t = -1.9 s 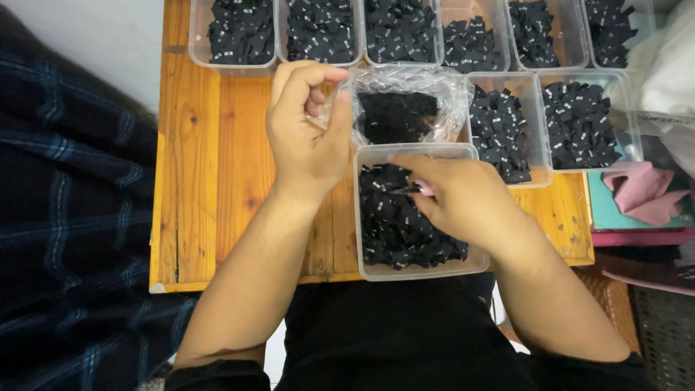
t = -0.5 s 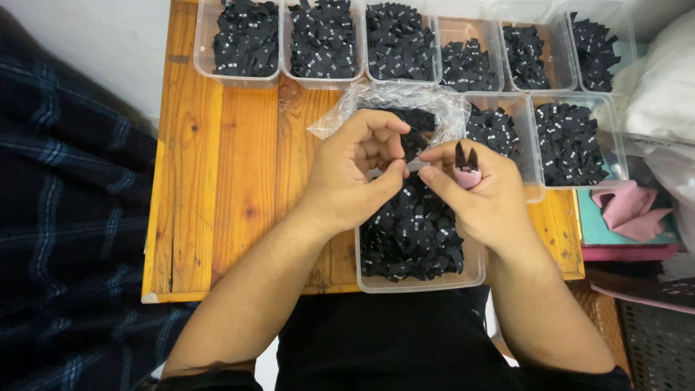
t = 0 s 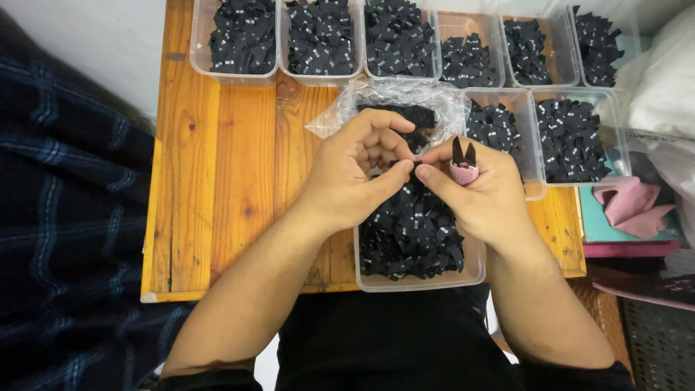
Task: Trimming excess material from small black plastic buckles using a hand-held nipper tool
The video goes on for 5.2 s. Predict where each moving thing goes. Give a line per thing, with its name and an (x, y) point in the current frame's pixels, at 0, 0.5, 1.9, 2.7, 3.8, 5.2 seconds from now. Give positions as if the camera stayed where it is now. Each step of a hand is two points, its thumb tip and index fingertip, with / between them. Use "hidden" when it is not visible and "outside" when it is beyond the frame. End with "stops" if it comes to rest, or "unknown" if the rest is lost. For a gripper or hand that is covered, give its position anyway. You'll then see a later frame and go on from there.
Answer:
pink-handled nipper with black blades: (464, 171) (463, 169) (443, 173) (444, 178) (448, 186) (432, 161)
small black tag with white print: (417, 162) (417, 161) (419, 164) (420, 166) (420, 166) (403, 136)
left hand: (409, 164)/(410, 124) (412, 162)/(412, 136) (415, 166)/(416, 148) (416, 169)/(418, 156) (418, 168)/(422, 159) (402, 142)/(405, 130)
right hand: (418, 168)/(424, 160) (420, 160)/(424, 160) (431, 179)/(429, 169) (427, 180)/(427, 173) (420, 176)/(424, 174) (433, 166)/(417, 159)

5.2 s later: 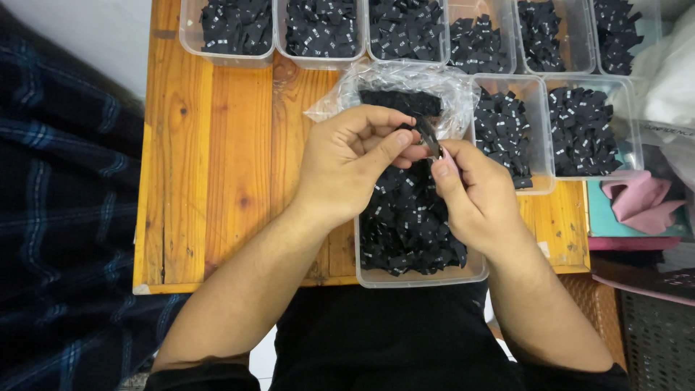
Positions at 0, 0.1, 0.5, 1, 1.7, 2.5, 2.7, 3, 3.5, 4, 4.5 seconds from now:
small black tag with white print: (410, 127) (410, 130) (406, 126) (407, 126) (404, 127) (397, 123) stops
left hand: (409, 133)/(413, 120) (408, 134)/(410, 123) (405, 130)/(409, 121) (406, 131)/(409, 125) (403, 132)/(406, 126) (396, 130)/(403, 124) stops
right hand: (441, 159)/(423, 151) (439, 161)/(423, 153) (442, 162)/(426, 154) (438, 157)/(422, 160) (436, 153)/(420, 161) stops

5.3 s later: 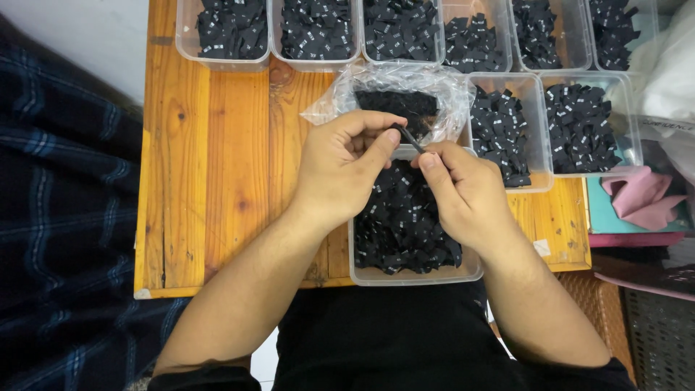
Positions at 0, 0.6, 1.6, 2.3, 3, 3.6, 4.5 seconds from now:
pink-handled nipper with black blades: (424, 152) (424, 152) (436, 139) (473, 149) (481, 157) (488, 153) (490, 147)
small black tag with white print: (395, 127) (398, 129) (397, 126) (397, 147) (420, 147) (423, 150) (426, 144)
left hand: (394, 131)/(402, 121) (396, 135)/(403, 120) (396, 133)/(400, 108) (393, 134)/(393, 122) (405, 146)/(410, 131) stops
right hand: (429, 150)/(412, 160) (429, 149)/(413, 159) (448, 139)/(423, 150) (465, 145)/(436, 144) (430, 161)/(433, 148) (438, 152)/(441, 151) (442, 149)/(445, 148)

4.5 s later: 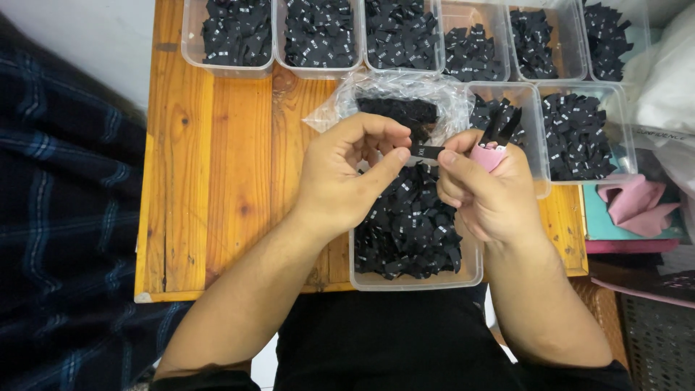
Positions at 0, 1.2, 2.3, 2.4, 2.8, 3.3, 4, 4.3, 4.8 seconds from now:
pink-handled nipper with black blades: (489, 154) (483, 154) (441, 170) (438, 177) (438, 168) (433, 167) (436, 168) (439, 154) (438, 162)
small black tag with white print: (426, 151) (422, 153) (399, 150) (404, 148) (415, 143) (412, 153) (414, 154) (416, 145) (408, 137)
left hand: (407, 150)/(407, 129) (397, 153)/(405, 119) (399, 154)/(393, 143) (399, 151)/(398, 140) (404, 140)/(408, 134) (407, 149)/(414, 150) (408, 150)/(409, 154) (408, 148)/(411, 151) (394, 134)/(400, 129)
right hand: (442, 156)/(444, 155) (438, 156)/(439, 155) (448, 171)/(413, 176) (442, 177)/(414, 176) (439, 171)/(425, 172) (431, 167)/(417, 169) (428, 162)/(418, 169) (445, 152)/(423, 162) (436, 157)/(419, 161)

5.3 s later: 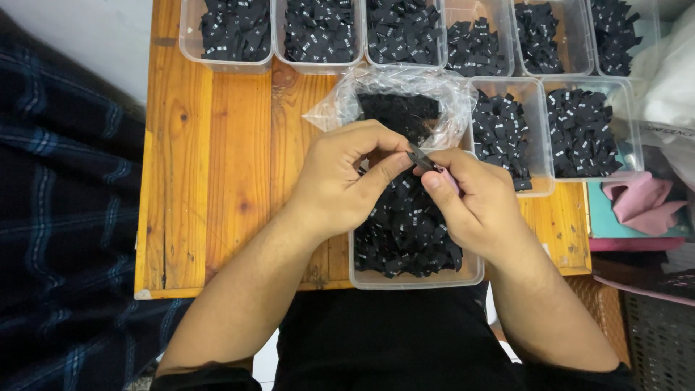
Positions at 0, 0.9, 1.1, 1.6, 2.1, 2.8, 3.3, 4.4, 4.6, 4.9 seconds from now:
pink-handled nipper with black blades: (438, 171) (435, 173) (433, 170) (440, 150) (486, 141) (491, 141) (498, 140) (480, 157) (477, 160) (479, 165)
left hand: (409, 151)/(414, 155) (406, 155)/(408, 159) (404, 153)/(406, 159) (402, 147)/(407, 145) (341, 70)/(338, 43) (320, 42)/(332, 31) (464, 154)/(467, 132) (462, 168)/(450, 168) (460, 170)/(454, 168) (463, 172)/(461, 165)
right hand: (427, 167)/(419, 167) (424, 167)/(421, 173) (420, 166)/(417, 172) (441, 150)/(429, 162) (470, 143)/(453, 146) (482, 143)/(451, 149) (518, 131)/(470, 172) (501, 151)/(432, 126) (491, 157)/(433, 126) (462, 175)/(444, 124)

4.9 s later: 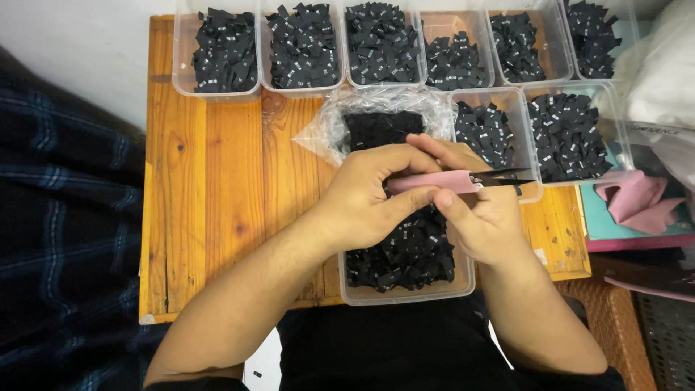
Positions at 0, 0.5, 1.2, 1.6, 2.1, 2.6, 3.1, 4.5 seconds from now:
pink-handled nipper with black blades: (456, 181) (446, 186) (444, 181) (447, 180) (453, 190) (462, 185) (476, 185) (477, 180)
left hand: (440, 189)/(440, 181) (435, 186)/(444, 177) (437, 194)/(444, 174) (439, 190)/(440, 184) (406, 166)/(408, 158) (399, 169)/(402, 168) (418, 230)/(404, 218) (403, 180)/(392, 182)
right hand: (438, 192)/(421, 143) (435, 197)/(450, 175) (446, 185)/(461, 176) (445, 185)/(454, 173) (453, 186)/(466, 184) (465, 177)/(480, 179) (486, 179)/(503, 178) (440, 183)/(433, 167)

